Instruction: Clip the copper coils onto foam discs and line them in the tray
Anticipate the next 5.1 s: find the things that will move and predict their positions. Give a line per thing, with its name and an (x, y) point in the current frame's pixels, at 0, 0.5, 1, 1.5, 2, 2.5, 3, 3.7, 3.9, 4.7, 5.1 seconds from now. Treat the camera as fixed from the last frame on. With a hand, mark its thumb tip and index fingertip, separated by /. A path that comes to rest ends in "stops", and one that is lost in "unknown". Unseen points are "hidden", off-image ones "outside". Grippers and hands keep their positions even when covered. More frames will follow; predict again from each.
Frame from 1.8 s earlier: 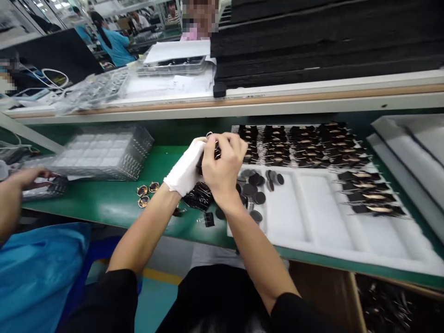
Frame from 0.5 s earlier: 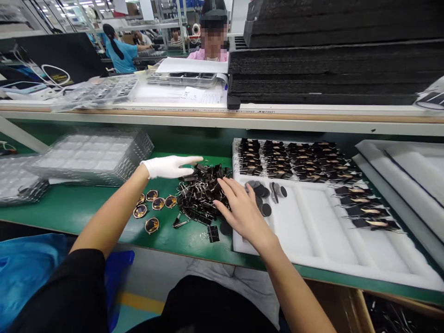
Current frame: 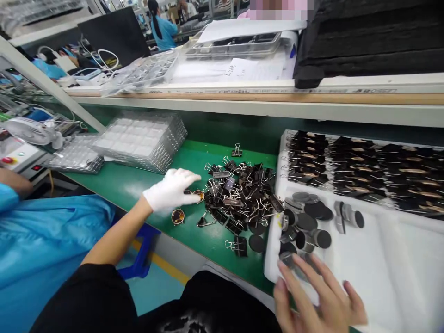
black binder clip: (237, 152) (237, 152) (242, 147) (233, 164) hidden hidden hidden hidden hidden hidden hidden
round copper coil: (178, 216) (178, 216) (178, 216) (187, 215) (201, 179) (286, 218) (291, 210) (298, 225) (305, 239) (279, 218) (301, 243)
dark foam disc: hidden hidden hidden hidden hidden hidden (325, 227) (309, 234) (309, 246) (283, 222) (305, 248)
black binder clip: hidden hidden hidden hidden hidden hidden hidden hidden hidden (289, 190) (286, 221)
left hand: (199, 195)/(200, 178) (199, 189)/(197, 187) (191, 166)/(193, 165) (186, 206)/(192, 205) (208, 165)/(213, 164) (308, 207)/(300, 214) (304, 208)/(318, 196) (311, 236)/(322, 211) (269, 176)/(250, 172) (278, 175)/(262, 190) (282, 253)/(246, 205)
right hand: (279, 272)/(277, 263) (327, 260)/(319, 246) (238, 147)/(241, 141) (233, 167)/(234, 168) (337, 232)/(334, 219) (339, 237)/(337, 216) (307, 235)/(330, 211) (304, 240)/(308, 226) (304, 246)/(306, 233) (284, 223)/(279, 210) (301, 242)/(290, 234)

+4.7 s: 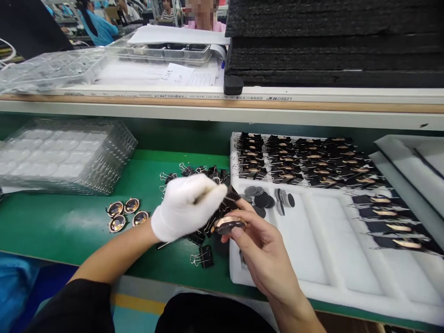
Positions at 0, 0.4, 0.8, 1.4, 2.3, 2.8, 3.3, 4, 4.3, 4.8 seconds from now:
round copper coil: (229, 224) (245, 245) (247, 239) (265, 198) (264, 202) (283, 195) (245, 228) (257, 213) (275, 213) (268, 223)
dark foam disc: (230, 228) (250, 251) (253, 245) (271, 202) (266, 209) (287, 195) (247, 235) (256, 219) (277, 219) (276, 230)
black binder clip: (231, 195) (234, 226) (238, 227) (241, 208) (256, 212) (277, 207) (248, 249) (280, 228) (294, 219) (291, 224)
black binder clip: hidden hidden hidden hidden hidden hidden (232, 213) (242, 207) (255, 215) (258, 231)
left hand: (220, 183)/(209, 199) (235, 261)/(198, 218) (239, 257)/(202, 223) (223, 217)/(205, 218) (232, 219)/(214, 225) (212, 201)/(197, 198) (223, 215)/(201, 216) (235, 220)/(212, 217) (239, 229)/(214, 225) (249, 248)/(219, 242)
right hand: (232, 230)/(226, 217) (248, 244)/(236, 241) (251, 240)/(239, 240) (274, 198)/(267, 195) (264, 210)/(259, 201) (286, 188)/(279, 194) (245, 233)/(233, 231) (253, 219)/(244, 224) (271, 219)/(262, 213) (273, 236)/(266, 229)

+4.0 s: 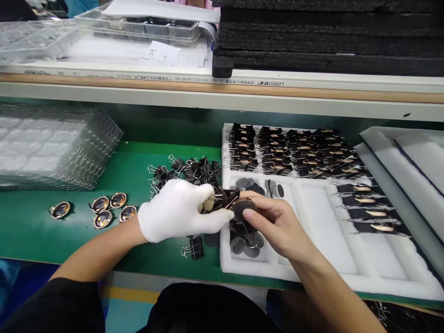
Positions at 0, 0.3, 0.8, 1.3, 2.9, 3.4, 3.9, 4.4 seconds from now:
round copper coil: (243, 204) (263, 204) (258, 215) (260, 220) (404, 237) (398, 238) (391, 239) (382, 240)
dark foam disc: (244, 210) (265, 210) (264, 221) (263, 226) (397, 241) hidden hidden hidden
black binder clip: (267, 219) (282, 209) (278, 214) (278, 222) (417, 239) hidden hidden hidden
black binder clip: (230, 199) (243, 207) (248, 224) (252, 228) (380, 236) (376, 237) (371, 238) (366, 240)
round copper coil: hidden hidden (131, 226) (131, 226) hidden hidden (115, 227) (211, 200)
dark foam disc: hidden hidden hidden hidden hidden (253, 243) (253, 243) (261, 239)
left hand: (224, 212)/(200, 210) (227, 221)/(202, 217) (236, 239)/(207, 234) (236, 236)/(212, 236) unknown
right hand: (241, 210)/(232, 216) (259, 210)/(250, 204) (261, 226)/(254, 220) (257, 237)/(253, 230) (412, 244)/(396, 229) unknown

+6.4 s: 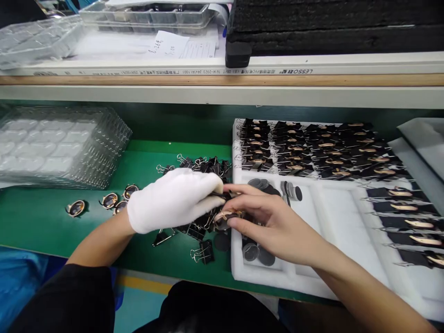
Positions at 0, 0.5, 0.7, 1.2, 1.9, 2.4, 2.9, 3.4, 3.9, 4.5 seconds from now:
round copper coil: (228, 217) (247, 205) (257, 203) (261, 188) (267, 185) (266, 188) (246, 207) (269, 198) (265, 207) (267, 210)
dark foam disc: (229, 223) (249, 208) (260, 207) (263, 190) (269, 189) (267, 191) (248, 212) (271, 201) (265, 211) (268, 215)
black binder clip: (226, 197) (236, 191) (238, 192) (244, 202) (257, 199) (270, 203) (274, 205) (278, 207) (281, 209) (288, 213)
black binder clip: hidden hidden hidden hidden hidden hidden (233, 198) (241, 202) (251, 217) (251, 210)
left hand: (216, 195)/(212, 193) (236, 219)/(201, 205) (225, 209)/(202, 203) (231, 219)/(204, 217) (220, 199)/(206, 208) (206, 186)/(199, 188) (230, 207)/(211, 197) (228, 210)/(201, 212) (232, 220)/(208, 225) (235, 217)/(225, 218)
right hand: (230, 221)/(222, 220) (253, 204)/(248, 195) (261, 203)/(251, 194) (264, 186)/(259, 182) (271, 182)/(265, 184) (266, 180)/(254, 188) (246, 207)/(233, 207) (261, 199)/(256, 200) (257, 220)/(258, 213) (260, 215)/(259, 208)

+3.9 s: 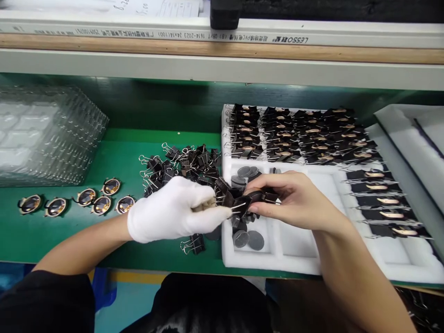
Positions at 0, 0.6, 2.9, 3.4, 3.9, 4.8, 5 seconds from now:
round copper coil: (254, 194) (257, 197) (412, 248) stops
dark foam disc: (255, 198) (257, 201) (426, 251) hidden hidden hidden hidden
black binder clip: (271, 195) (278, 198) outside hidden hidden hidden hidden
black binder clip: (240, 205) (241, 198) (388, 246) stops
round copper coil: (126, 204) (126, 204) (126, 204) (126, 204) (129, 204) (234, 179) (225, 171)
dark foam disc: hidden hidden hidden hidden hidden (236, 188) (224, 177)
left hand: (220, 210)/(195, 216) (224, 206)/(214, 208) unknown
right hand: (246, 208)/(247, 201) (250, 202)/(248, 195) outside (284, 242)/(278, 224) unknown

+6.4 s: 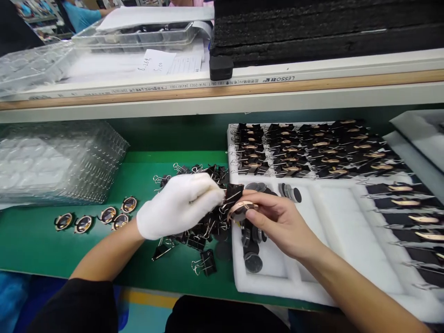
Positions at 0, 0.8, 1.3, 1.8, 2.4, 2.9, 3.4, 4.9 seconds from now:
round copper coil: (241, 209) (247, 218) (255, 189) (281, 177) (271, 196) (249, 236) (264, 209) (271, 224)
dark foam disc: (243, 214) (250, 223) (255, 192) (283, 181) (274, 195) (252, 242) (268, 211) (273, 227)
black binder clip: (233, 194) (235, 202) (240, 198) (270, 190) (272, 211) (271, 240) hidden (291, 220)
black binder clip: hidden hidden hidden hidden (213, 192) (238, 224) (247, 199) (252, 228)
left hand: (215, 187)/(210, 202) (222, 214)/(198, 215) (226, 208)/(204, 215) (212, 177)/(202, 190) (207, 188)/(194, 196) (240, 215)/(226, 215) (259, 236)/(220, 223) (248, 242)/(227, 243)
right hand: (244, 210)/(235, 209) (249, 215)/(241, 214) (255, 189)/(247, 186) (284, 174)/(275, 176) (264, 191)/(256, 200) (241, 246)/(240, 243) (259, 206)/(254, 205) (270, 231)/(261, 230)

